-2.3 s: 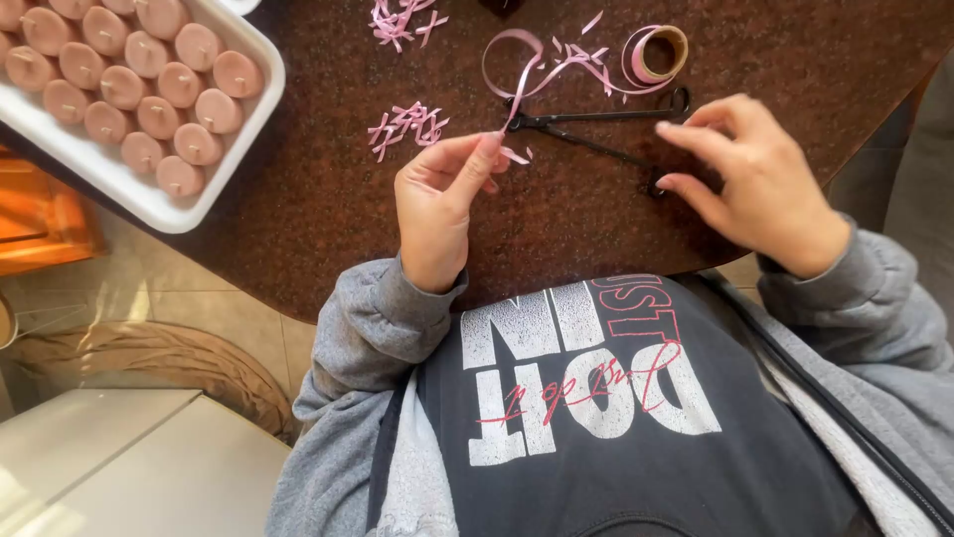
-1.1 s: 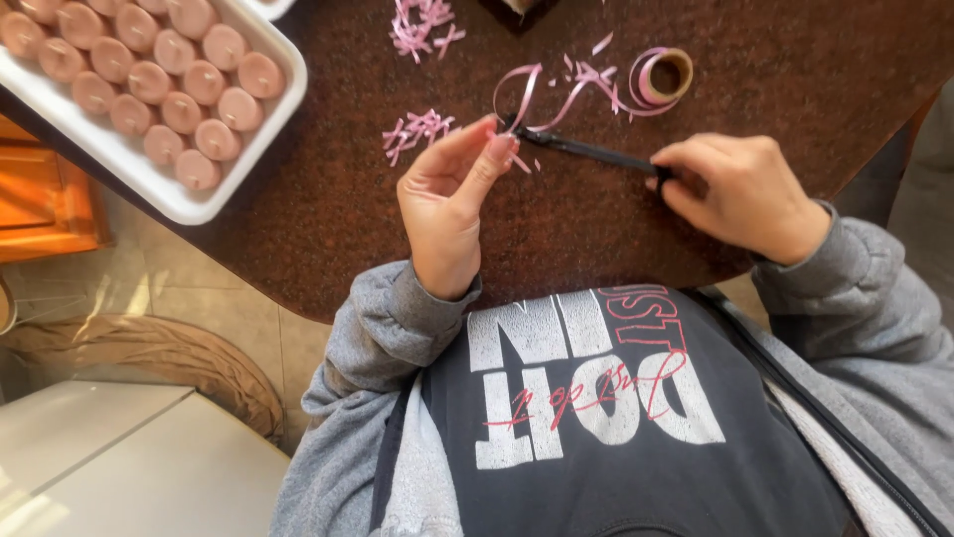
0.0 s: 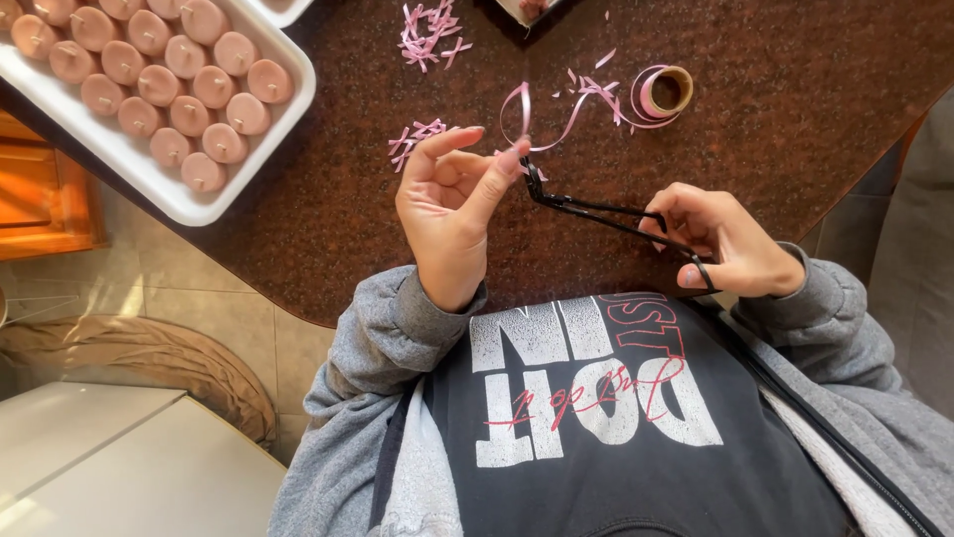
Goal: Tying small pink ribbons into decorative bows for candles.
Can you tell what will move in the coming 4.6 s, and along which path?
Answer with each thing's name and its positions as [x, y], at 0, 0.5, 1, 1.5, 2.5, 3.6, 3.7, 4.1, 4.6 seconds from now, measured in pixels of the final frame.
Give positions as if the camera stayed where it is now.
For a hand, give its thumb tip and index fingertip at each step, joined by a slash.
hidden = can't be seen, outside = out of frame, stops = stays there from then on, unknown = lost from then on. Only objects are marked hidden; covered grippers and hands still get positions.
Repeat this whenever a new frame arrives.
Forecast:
black wick trimmer scissors: [608, 216] [612, 217] [610, 220] [693, 141] [644, 63] [611, 204] stops
small pink ribbon bow: [517, 161] [522, 165] [523, 168] [528, 178] [545, 194] [522, 179] stops
long pink ribbon strand: [526, 112] [531, 115] [531, 117] [545, 123] [582, 118] [553, 130] [556, 125] [548, 128] [541, 117]
left hand: [511, 163]/[478, 137] [511, 164]/[481, 140] [513, 170]/[482, 153] [519, 174]/[515, 150] [548, 193]/[531, 177] [529, 182]/[486, 133] [527, 184]/[490, 139] [520, 176]/[489, 151] [524, 178]/[492, 156]
right hand: [675, 277]/[648, 226] [681, 273]/[658, 235] [669, 270]/[663, 250] [699, 222]/[701, 197] [564, 146]/[608, 135] [665, 273]/[645, 236] [665, 271]/[644, 232] [656, 270]/[644, 238] [653, 265]/[645, 243]

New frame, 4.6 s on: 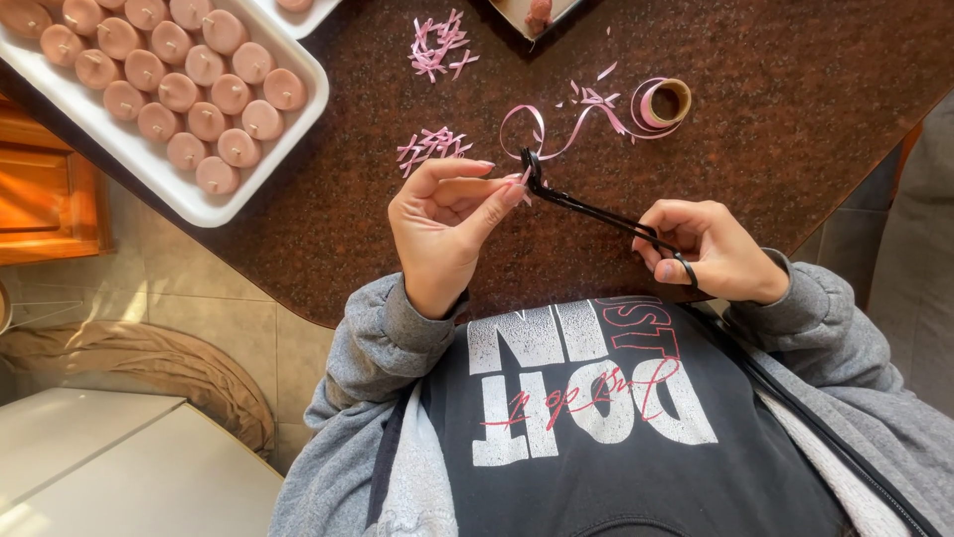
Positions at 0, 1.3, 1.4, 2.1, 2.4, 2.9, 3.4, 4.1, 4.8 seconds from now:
black wick trimmer scissors: [601, 213] [613, 208] [632, 189] [651, 161] [646, 165] [646, 168] [627, 178] [574, 224] [574, 224]
small pink ribbon bow: [520, 188] [520, 188] [519, 187] [401, 160] [410, 176] stops
left hand: [522, 189]/[492, 167] [521, 190]/[491, 171] [521, 189]/[491, 170] [421, 148]/[413, 129] [417, 176]/[402, 172] [440, 212]/[412, 170] [458, 250]/[441, 219] [494, 266]/[482, 267] [492, 265]/[478, 269]
right hand: [646, 273]/[639, 252] [650, 267]/[645, 250] [669, 255]/[655, 234] [676, 228]/[667, 212] [669, 229]/[661, 211] [670, 233]/[663, 214] [649, 235]/[660, 219] [625, 229]/[634, 216] [660, 234]/[628, 206]

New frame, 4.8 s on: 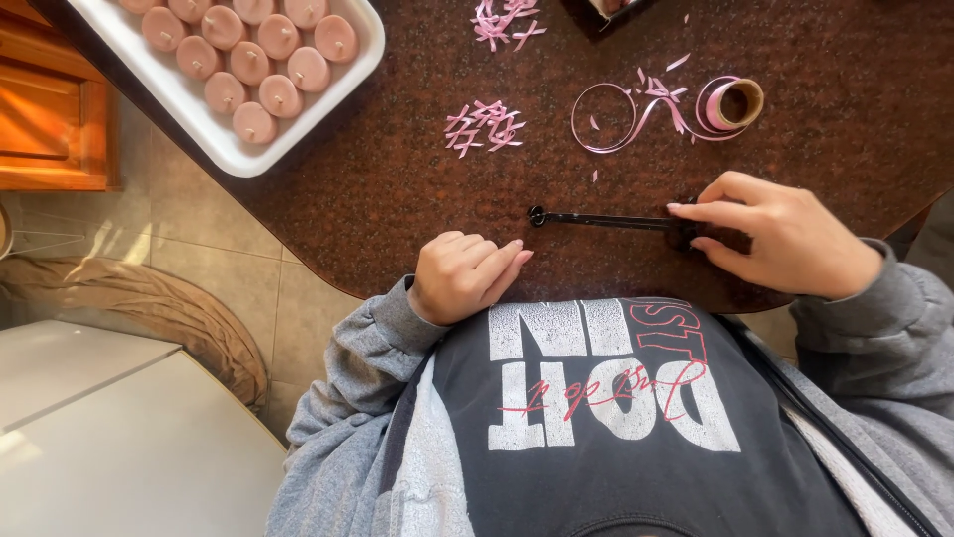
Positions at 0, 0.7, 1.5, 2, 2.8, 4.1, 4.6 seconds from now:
long pink ribbon strand: [607, 134] [603, 130] [645, 178] [638, 109] [612, 149] [739, 169] [704, 151]
left hand: [526, 252]/[511, 255] [598, 170]/[606, 119] [565, 158]/[564, 169] [583, 145]/[582, 152] [595, 137]/[599, 145] [692, 149]/[714, 85] [676, 152]/[681, 143]
right hand: [699, 242]/[671, 209] [608, 142]/[627, 138] [748, 215]/[742, 194] [757, 18]/[732, 11] [611, 130]/[627, 130] [748, 127]/[723, 129] [736, 87]/[713, 104]

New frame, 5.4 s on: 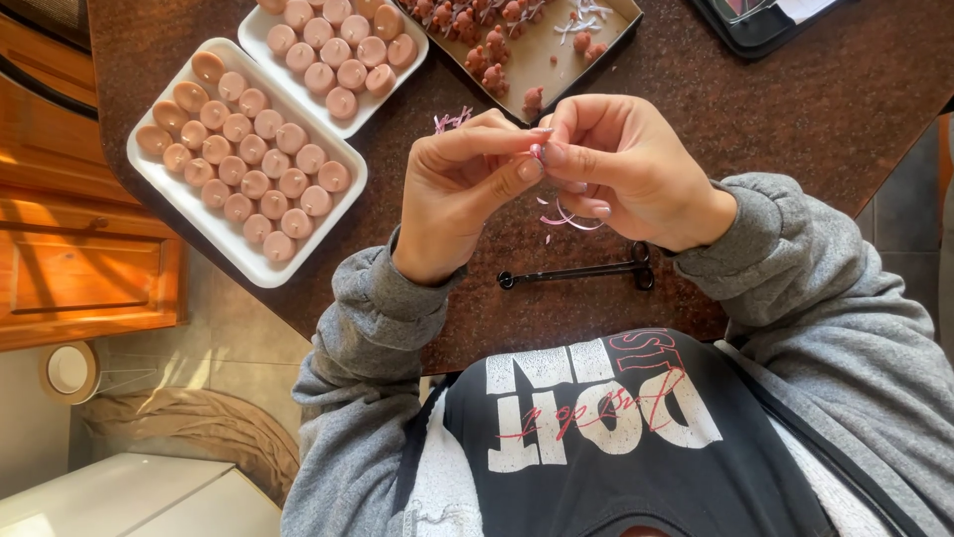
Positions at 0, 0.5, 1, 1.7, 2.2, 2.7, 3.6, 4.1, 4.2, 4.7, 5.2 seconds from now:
long pink ribbon strand: [549, 176] [547, 168] [549, 194] [565, 190] [555, 189] [555, 183] [553, 189] [551, 179] stops
left hand: [536, 168]/[539, 138] [540, 192]/[544, 170] [528, 201]/[524, 196] [547, 198]/[543, 192] [549, 196]/[545, 198] [548, 172]/[548, 172] [539, 187]/[536, 182] [534, 172]/[534, 177] [545, 186]/[524, 161] [544, 187]/[537, 161] [534, 182]/[514, 132]
right hand: [547, 154]/[561, 157] [550, 188]/[547, 197] [570, 195]/[559, 204] [570, 161]/[564, 157] [561, 185]/[540, 168] [557, 160]/[550, 159] [554, 172]/[554, 170] [557, 176]/[565, 172] [560, 177]/[571, 173] [553, 162]/[567, 166] [592, 160]/[581, 77]

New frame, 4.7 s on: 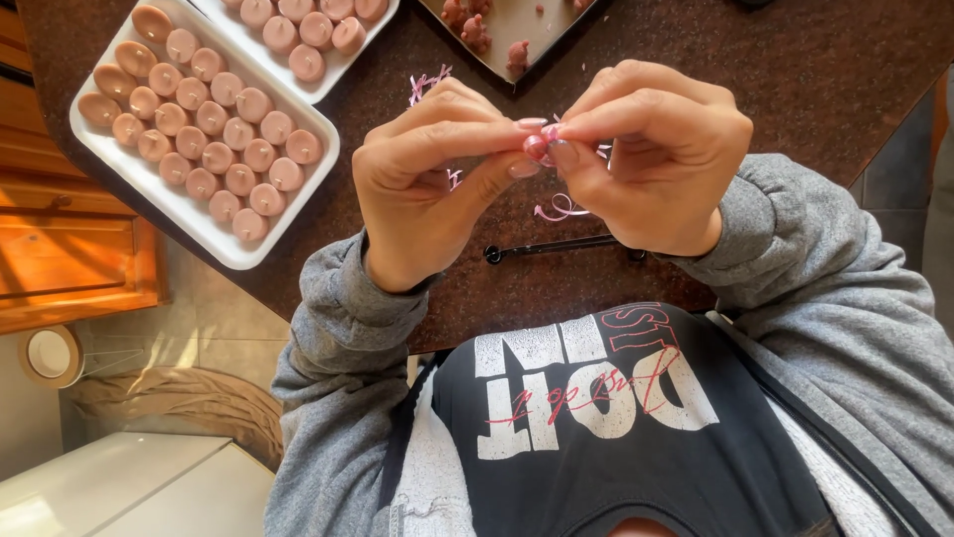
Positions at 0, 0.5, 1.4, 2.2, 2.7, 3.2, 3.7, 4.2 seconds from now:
long pink ribbon strand: [544, 146] [546, 143] [534, 137] [529, 149] [507, 156] [500, 158] [504, 145] [535, 150]
left hand: [537, 160]/[528, 131] [525, 154]/[502, 95] [516, 133]/[443, 115] [535, 143]/[498, 75] [506, 135]/[461, 73] [478, 120]/[424, 73] [489, 127]/[432, 80] [526, 153]/[481, 114]
right hand: [547, 130]/[562, 135] [591, 127]/[580, 27] [552, 134]/[618, 139] [540, 135]/[630, 154] [512, 210]/[519, 154] [534, 110]/[527, 103] [491, 159]/[515, 134] [537, 113]/[561, 109]

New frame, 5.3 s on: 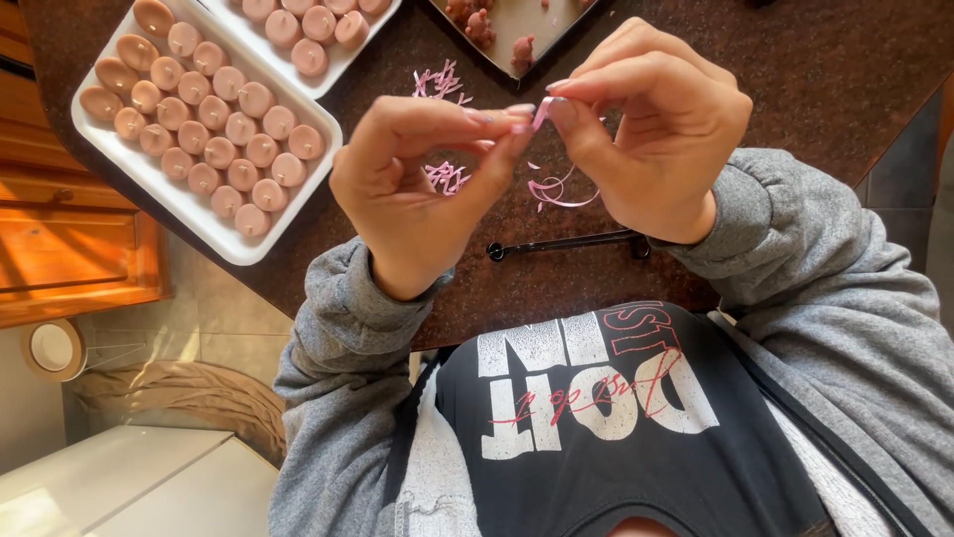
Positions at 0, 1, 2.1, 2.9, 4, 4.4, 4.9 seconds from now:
left hand: [526, 135]/[477, 129] [520, 129]/[466, 130] [522, 128]/[481, 132] [514, 121]/[510, 112] [528, 120]/[524, 105] [521, 115]/[527, 106] [522, 136]/[532, 116]
right hand: [550, 86]/[565, 94] [536, 126]/[535, 114] [533, 126]/[527, 117] [556, 116]/[542, 115] [554, 98]/[552, 106] [551, 98]/[553, 104] [557, 106]/[563, 107]

